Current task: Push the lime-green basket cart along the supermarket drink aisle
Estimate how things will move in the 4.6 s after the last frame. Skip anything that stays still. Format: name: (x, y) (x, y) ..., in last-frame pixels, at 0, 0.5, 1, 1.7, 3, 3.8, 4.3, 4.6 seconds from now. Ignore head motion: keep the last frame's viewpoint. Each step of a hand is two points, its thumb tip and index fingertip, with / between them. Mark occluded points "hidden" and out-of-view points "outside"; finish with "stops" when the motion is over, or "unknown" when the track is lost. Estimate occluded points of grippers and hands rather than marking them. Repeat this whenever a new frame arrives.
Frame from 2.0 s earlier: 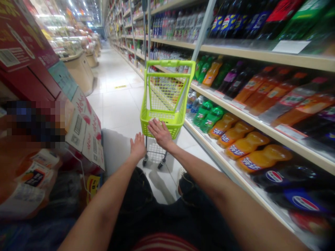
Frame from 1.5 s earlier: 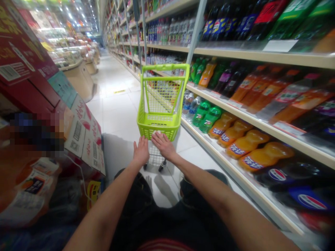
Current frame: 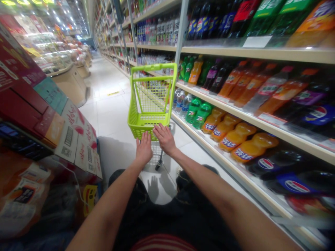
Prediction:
lime-green basket cart: (151, 109) (151, 109) (151, 109) (151, 109) (150, 108) (155, 107) (156, 106) (157, 106)
small white wiping cloth: (158, 128) (152, 135) (141, 131) (133, 133) (159, 124) (172, 124) (174, 123) (171, 127)
left hand: (148, 148)/(149, 135) (142, 150)/(142, 137) (135, 149)/(136, 137) (127, 151)/(127, 138) (134, 139)/(135, 126) (143, 139)/(145, 129) (155, 143)/(154, 130) (159, 145)/(159, 133)
right hand: (159, 137)/(152, 131) (152, 144)/(146, 140) (140, 140)/(134, 136) (132, 141)/(128, 138) (161, 131)/(153, 126) (175, 132)/(168, 125) (176, 130)/(169, 123) (175, 135)/(167, 127)

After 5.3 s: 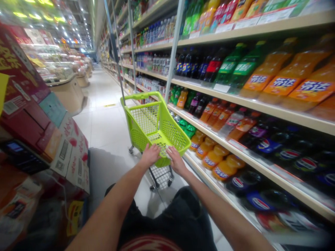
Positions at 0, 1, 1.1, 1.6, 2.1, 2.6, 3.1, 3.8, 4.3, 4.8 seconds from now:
lime-green basket cart: (155, 130) (145, 132) (144, 133) (143, 134) stops
small white wiping cloth: (169, 150) (166, 148) (166, 149) (160, 156) (159, 150) (154, 159) (155, 158) (160, 151) (151, 150) (149, 152)
left hand: (161, 157)/(162, 150) (153, 153)/(158, 143) unknown
right hand: (173, 160)/(166, 150) (169, 158)/(164, 147) (168, 158)/(163, 149) (162, 165)/(156, 159) (159, 160)/(154, 154) (156, 167)/(150, 162) (156, 166)/(151, 161) (161, 163)/(155, 157) (153, 160)/(147, 155) (150, 159)/(146, 156)

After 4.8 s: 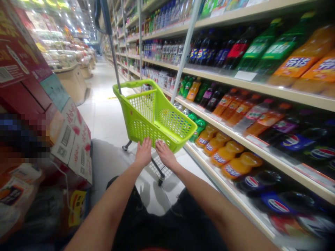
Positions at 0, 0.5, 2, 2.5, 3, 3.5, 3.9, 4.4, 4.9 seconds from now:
lime-green basket cart: (154, 119) (155, 118) (147, 123) (151, 123) (156, 125) (160, 125) stops
small white wiping cloth: (159, 143) (157, 139) (176, 134) (164, 126) (163, 123) (163, 121) (153, 118) (135, 109) (150, 117)
left hand: (148, 151)/(150, 140) (148, 143)/(149, 132) (135, 135)/(140, 122) (144, 133)/(147, 120) (140, 129)/(143, 117) (138, 128)/(140, 114) (135, 128)/(136, 114) (130, 125)/(130, 110) (136, 127)/(137, 114)
right hand: (159, 151)/(154, 147) (159, 147)/(153, 143) (180, 142)/(174, 133) (169, 135)/(162, 126) (166, 132)/(160, 122) (164, 130)/(160, 119) (154, 126)/(149, 116) (137, 119)/(129, 110) (154, 126)/(149, 117)

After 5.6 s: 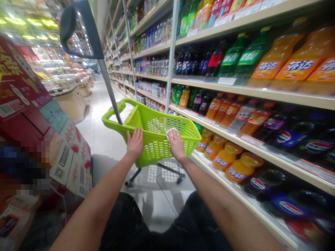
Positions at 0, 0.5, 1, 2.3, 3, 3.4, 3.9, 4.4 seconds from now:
small white wiping cloth: (171, 133) (178, 133) (181, 133) (126, 135) (129, 142) (132, 141) (142, 145) (152, 138)
left hand: (140, 143)/(143, 131) (150, 145)/(153, 134) (157, 145)/(161, 134) (121, 154)/(120, 141) (123, 161)/(121, 148) (126, 160)/(123, 147) (135, 159)/(134, 145) (144, 153)/(145, 141)
right hand: (172, 141)/(167, 133) (179, 141)/(173, 134) (182, 141)/(177, 134) (128, 144)/(121, 140) (131, 149)/(125, 145) (135, 149)/(128, 145) (143, 152)/(138, 147) (153, 146)/(147, 140)

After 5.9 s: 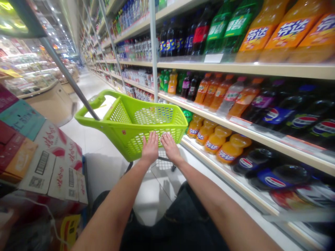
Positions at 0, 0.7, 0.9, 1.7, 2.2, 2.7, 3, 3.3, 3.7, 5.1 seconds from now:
small white wiping cloth: (165, 137) (174, 137) (179, 127) (175, 127) (168, 126) (162, 138) (154, 129) (152, 138) (141, 129) (123, 134)
left hand: (155, 147)/(157, 135) (163, 147)/(166, 135) (166, 144)/(169, 132) (164, 142)/(167, 131) (155, 143)/(158, 131) unknown
right hand: (166, 144)/(160, 138) (175, 144)/(169, 137) (180, 137)/(174, 129) (175, 136)/(169, 129) (170, 136)/(163, 129) (164, 145)/(157, 139) (156, 138)/(149, 132) (154, 145)/(147, 139) (143, 138)/(135, 133) (126, 142)/(118, 138)

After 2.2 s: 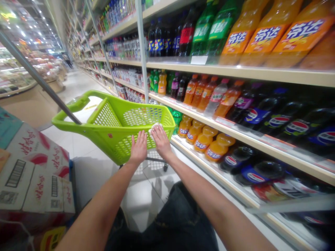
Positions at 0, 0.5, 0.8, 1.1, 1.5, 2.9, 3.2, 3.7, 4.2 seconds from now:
small white wiping cloth: (155, 129) (151, 141) (141, 132) (141, 141) (128, 133) (109, 139) (106, 141) (100, 144) (88, 140)
right hand: (158, 139)/(151, 132) (153, 148)/(146, 142) (144, 141)/(136, 135) (143, 148)/(135, 143) (131, 141)/(122, 136) (112, 146)/(104, 143) (111, 148)/(101, 145) (103, 151)/(96, 148) (91, 149)/(83, 146)

